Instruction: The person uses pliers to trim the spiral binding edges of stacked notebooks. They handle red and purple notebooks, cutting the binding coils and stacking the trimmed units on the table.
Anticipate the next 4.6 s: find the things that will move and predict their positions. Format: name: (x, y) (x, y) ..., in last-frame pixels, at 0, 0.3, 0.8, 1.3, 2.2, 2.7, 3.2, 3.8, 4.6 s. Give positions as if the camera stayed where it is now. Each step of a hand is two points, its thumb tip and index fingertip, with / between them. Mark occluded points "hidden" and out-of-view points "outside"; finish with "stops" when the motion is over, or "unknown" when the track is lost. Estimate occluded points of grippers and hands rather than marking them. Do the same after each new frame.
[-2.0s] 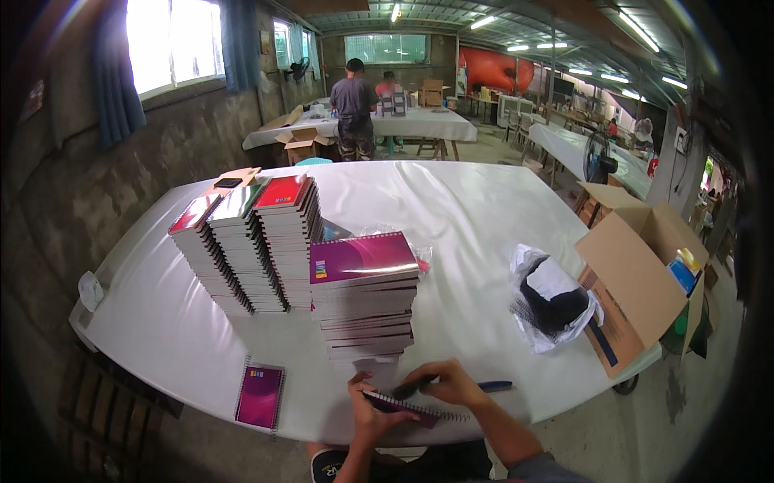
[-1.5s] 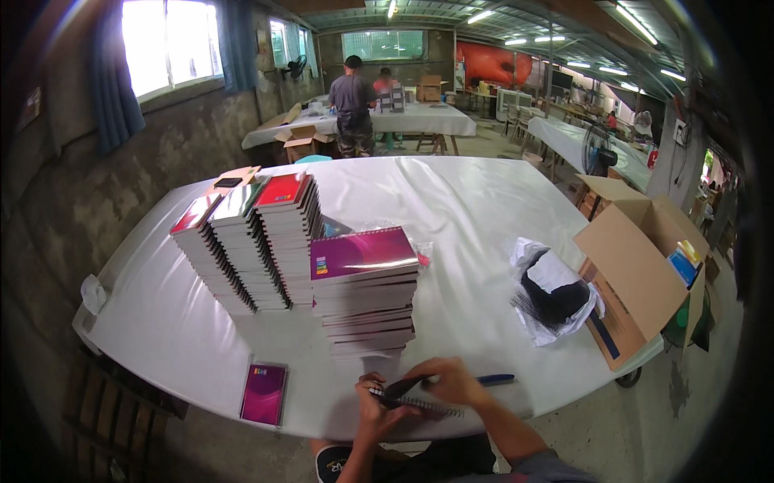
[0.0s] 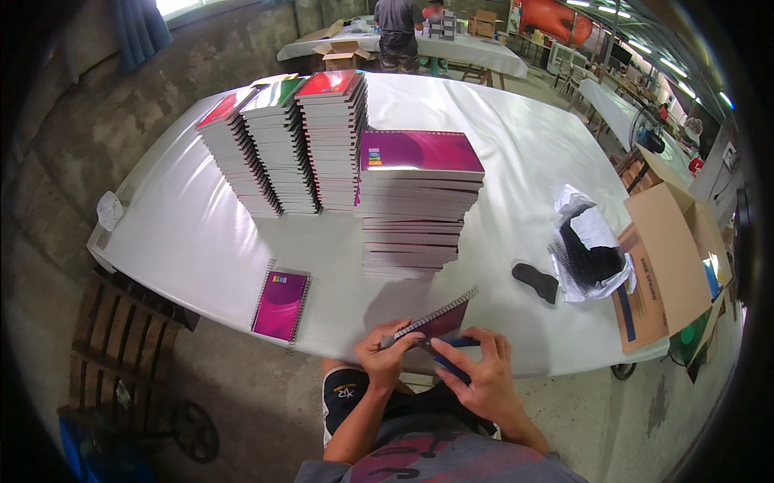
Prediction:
purple spiral notebook: (426, 326) (424, 324) (423, 317) (376, 346) (284, 303) stops
purple notebook: (420, 152) (420, 152) (420, 152) (420, 152) (420, 152) (420, 152) (422, 150) (448, 151) (423, 326)
blue-handled pliers: (445, 351) (444, 353) (442, 368) (499, 336) (514, 326) stops
left hand: (415, 336)/(408, 326) (416, 338)/(413, 326) (412, 346)/(410, 331) (323, 337)/(316, 318) (267, 317)/(254, 304) (266, 344)/(231, 322) (377, 227)/(345, 171) (395, 192)/(380, 156) (440, 335)/(434, 316)
right hand: (441, 371)/(437, 344) (440, 373)/(437, 344) (436, 386)/(432, 355) (490, 352)/(495, 327) (296, 283)/(296, 268) (308, 310)/(290, 287) (446, 147)/(476, 106) (466, 154)/(501, 97) (444, 339)/(453, 312)

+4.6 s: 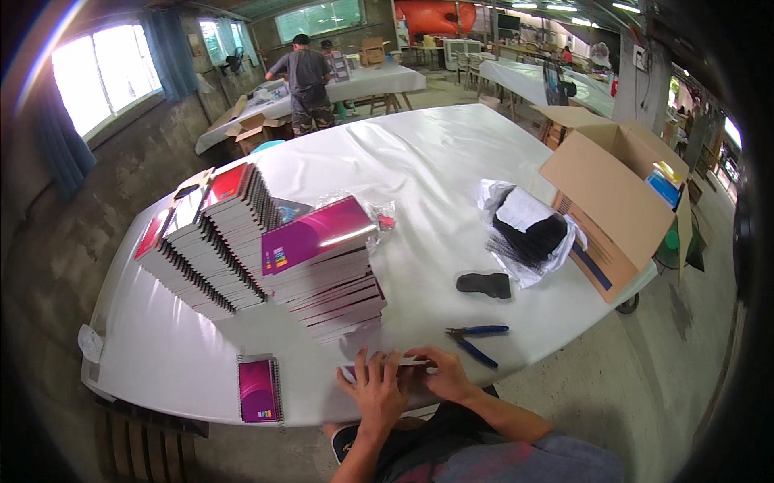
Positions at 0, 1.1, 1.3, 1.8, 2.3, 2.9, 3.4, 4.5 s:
black rubber pad: (484, 285) (484, 285) (484, 285) (484, 285) (484, 285) (484, 285) (476, 281) (414, 359)
wire spiral coil: hidden (442, 343) (436, 353) (446, 360) (461, 356) (453, 358) (447, 369) (446, 373)
left hand: (406, 371)/(393, 357) (422, 365)/(396, 360) (423, 368)/(397, 360) (424, 366)/(397, 359) (416, 370)/(396, 359) (410, 366)/(393, 358) (417, 372)/(390, 365) (415, 374)/(388, 366)
right hand: (413, 373)/(408, 348) (436, 349)/(426, 341) (433, 360)/(422, 351) (436, 359)/(421, 358) (422, 374)/(424, 357) (421, 364)/(419, 355) (485, 289)/(470, 273) (432, 360)/(411, 356)

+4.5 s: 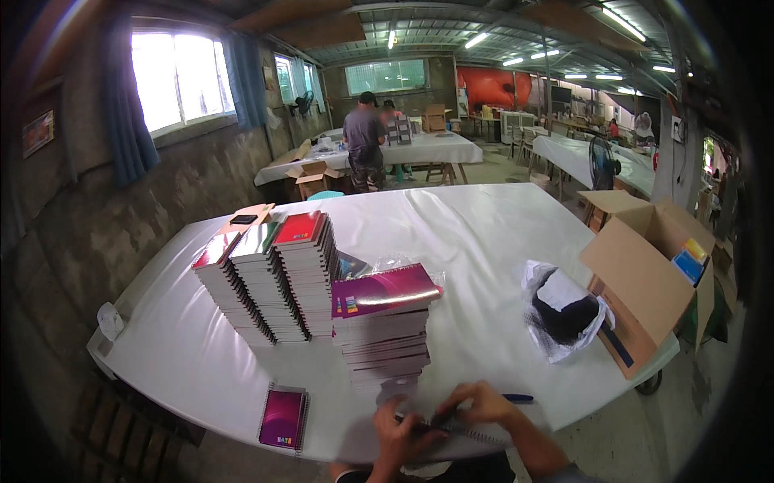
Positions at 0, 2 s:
black rubber pad: (444, 417) (417, 419)
left hand: (439, 432)/(416, 421) (441, 431)/(421, 406)
right hand: (459, 421)/(440, 414) (435, 409)/(418, 404)

